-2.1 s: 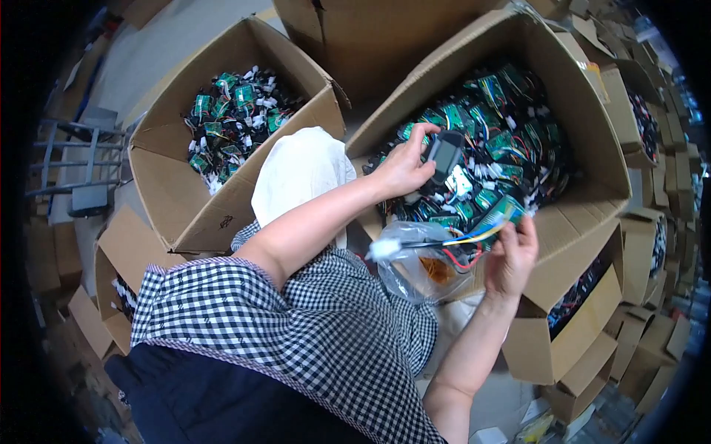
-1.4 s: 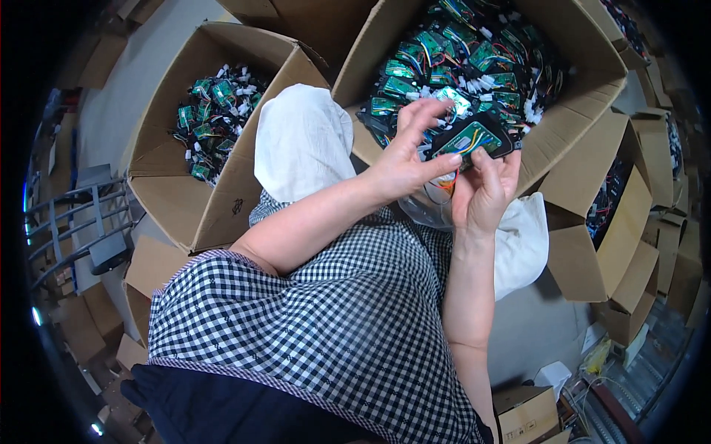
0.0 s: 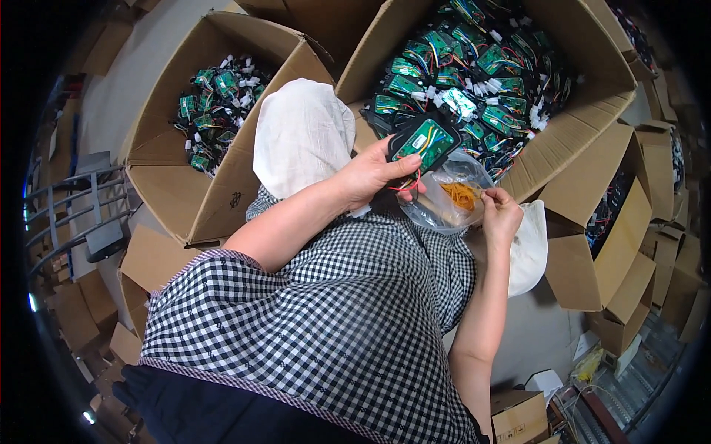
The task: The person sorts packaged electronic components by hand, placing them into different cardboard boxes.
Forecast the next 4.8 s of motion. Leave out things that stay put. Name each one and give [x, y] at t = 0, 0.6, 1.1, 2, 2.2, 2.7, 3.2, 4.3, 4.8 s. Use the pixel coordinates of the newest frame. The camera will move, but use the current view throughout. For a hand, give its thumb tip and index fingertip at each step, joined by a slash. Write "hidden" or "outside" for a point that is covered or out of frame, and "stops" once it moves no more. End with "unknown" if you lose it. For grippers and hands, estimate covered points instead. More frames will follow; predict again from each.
black display module with green circuit board and wires: [425, 142] [439, 146] [442, 192] hidden hidden hidden hidden hidden hidden
black display module with LCD screen: [411, 125] [468, 136] hidden hidden hidden hidden hidden hidden hidden
black display module with green circuit board and wires: hidden hidden hidden [444, 28] [447, 22] [431, 31] [419, 96] [431, 123] [468, 167]
left hand: [420, 158]/[421, 158] [418, 150]/[444, 159] [422, 206]/[433, 187] [396, 63]/[394, 60] [425, 42]/[427, 51] [418, 36]/[432, 49] [409, 80]/[445, 88] [420, 133]/[421, 125] [448, 174]/[463, 164]
right hand: [486, 196]/[487, 193] [468, 214]/[467, 199] [473, 196]/[478, 152] [497, 90]/[501, 85] [456, 55]/[465, 46] [434, 60]/[447, 50] [451, 133]/[478, 105] [458, 193]/[463, 191] [462, 194]/[468, 182]

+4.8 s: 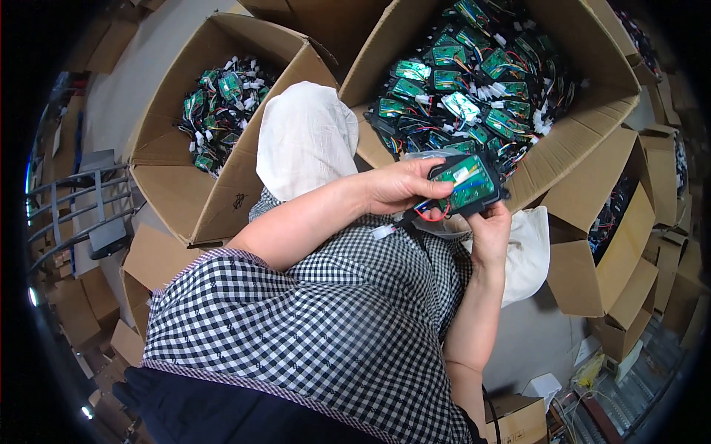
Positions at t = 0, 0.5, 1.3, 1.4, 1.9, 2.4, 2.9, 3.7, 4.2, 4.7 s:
black display module with green circuit board and wires: [464, 183] [448, 132] [334, 100] [237, 78] hidden hidden hidden hidden hidden hidden
black display module with green circuit board and wires: hidden hidden [448, 74] [448, 74] [446, 35] [459, 30] [432, 91] [442, 141] [469, 179] [469, 140]
black display module with LCD screen: hidden hidden hidden hidden [441, 71] [436, 81] [444, 88] hidden hidden hidden
left hand: [448, 183]/[464, 172] [432, 133]/[449, 129] [317, 123]/[308, 103] [242, 95]/[228, 85] [448, 62]/[435, 65] [430, 82]/[422, 75] [450, 123]/[447, 65] [421, 156]/[423, 140] [441, 188]/[447, 175] [423, 151]/[453, 161]
right hand: [463, 201]/[469, 189] [491, 240]/[481, 205] [522, 154]/[526, 142] [533, 152]/[535, 145] [464, 59]/[463, 43] [472, 63]/[474, 53] [453, 130]/[465, 114] [479, 180]/[485, 174] [468, 191]/[468, 187] [459, 223]/[448, 217]

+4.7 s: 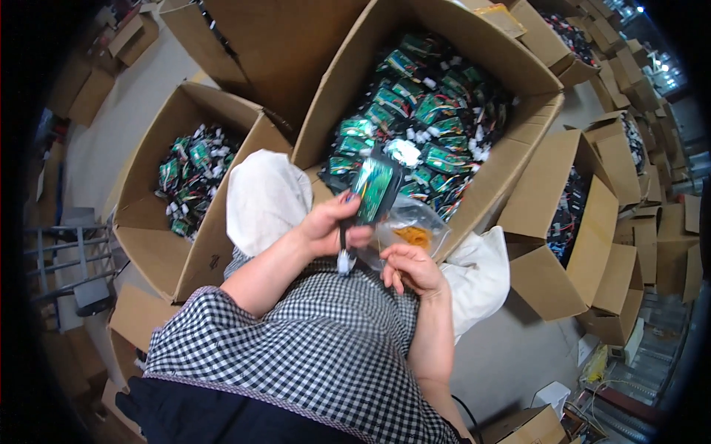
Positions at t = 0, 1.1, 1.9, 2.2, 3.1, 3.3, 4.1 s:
black display module with green circuit board and wires: [375, 186] [184, 155] hidden hidden hidden hidden hidden
black display module with green circuit board and wires: hidden hidden [397, 55] [409, 141] [367, 203] [369, 203] [372, 180]
left hand: [354, 201]/[382, 206] [195, 166]/[181, 159] [405, 57]/[398, 56] [409, 130]/[407, 112] [366, 209]/[368, 207] [364, 213]/[368, 210] [357, 186]/[377, 188]
right hand: [400, 257]/[390, 254] [473, 149]/[474, 143] [498, 111]/[507, 112] [447, 137]/[430, 125] [431, 224]/[431, 224] [435, 225]/[435, 224] [408, 268]/[395, 254]

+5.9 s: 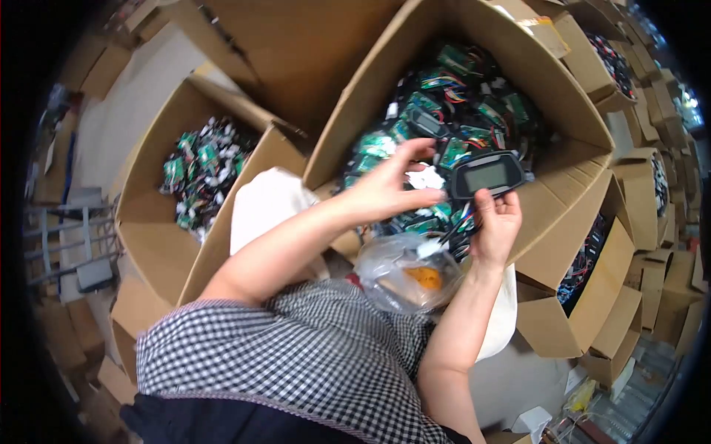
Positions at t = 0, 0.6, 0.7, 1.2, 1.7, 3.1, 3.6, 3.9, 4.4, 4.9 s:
black display module with green circuit board and wires: [487, 175] [395, 254] [390, 249] [388, 256] [378, 260] [387, 263] [384, 270] [361, 297] hidden hidden
left hand: [436, 193]/[431, 150] [404, 285]/[401, 225] [398, 277]/[397, 228] [384, 271]/[386, 248] [375, 271]/[377, 261] [369, 267]/[381, 266] [366, 287]/[374, 270] [355, 312]/[356, 289] [373, 156]/[375, 138] [458, 137]/[455, 154]
right hand: [486, 187]/[496, 173] [413, 266]/[414, 251] [428, 264]/[419, 249] [448, 268]/[454, 257] [440, 283]/[442, 280] [425, 351]/[412, 349] [449, 277]/[439, 253] [391, 304]/[393, 280] [531, 163]/[538, 166] [535, 157]/[544, 162]

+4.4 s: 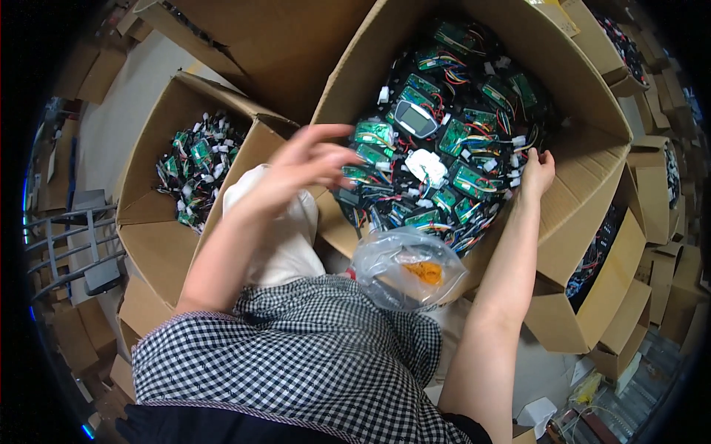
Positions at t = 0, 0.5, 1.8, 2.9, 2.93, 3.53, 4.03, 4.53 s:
black display module with green circuit board and wires: hidden [542, 141] [402, 283] [372, 274] [370, 273] [393, 315] [336, 304] hidden
black display module with green circuit board and wires: hidden hidden [471, 186] [471, 186] [471, 186] [471, 186] [471, 186] [494, 130]
left hand: [341, 154]/[347, 132] [448, 122]/[446, 141] [391, 296]/[402, 257] [347, 281]/[374, 257] [346, 281]/[373, 255] [369, 327]/[384, 316] [317, 309]/[322, 282] [353, 168]/[357, 154]
right hand: [532, 147]/[541, 150] [537, 141]/[547, 146] [423, 267]/[436, 238] [390, 330]/[388, 323] [390, 331]/[388, 325] [395, 299]/[404, 259] [406, 309]/[406, 280] [489, 152]/[515, 144]

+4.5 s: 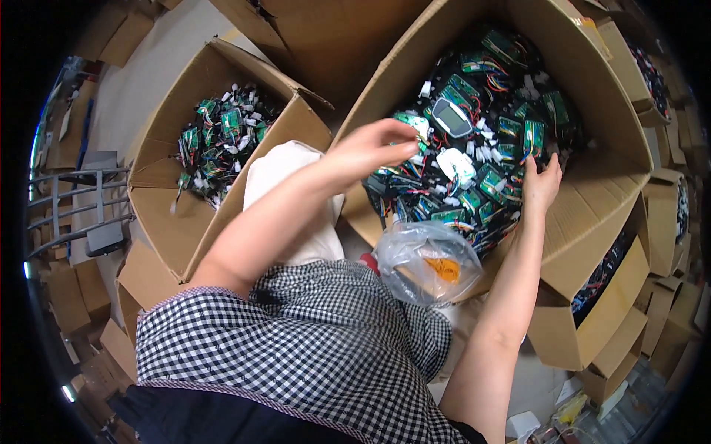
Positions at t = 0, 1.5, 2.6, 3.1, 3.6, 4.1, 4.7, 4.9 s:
black display module with green circuit board and wires: [534, 138] [462, 265] [440, 282] [423, 236] [410, 253] [378, 278] [359, 280] [189, 132]
left hand: [409, 147]/[410, 135] [446, 292]/[457, 230] [416, 272]/[430, 265] [398, 239]/[414, 241] [388, 276]/[402, 258] [365, 274]/[374, 257] [341, 262]/[344, 243] [192, 145]/[178, 130]
right hand: [527, 158]/[550, 154] [495, 263]/[519, 232] [451, 280]/[458, 270] [461, 336]/[454, 313] [459, 301]/[471, 250] [401, 309]/[443, 236] [417, 283]/[424, 249] [542, 242]/[547, 233]

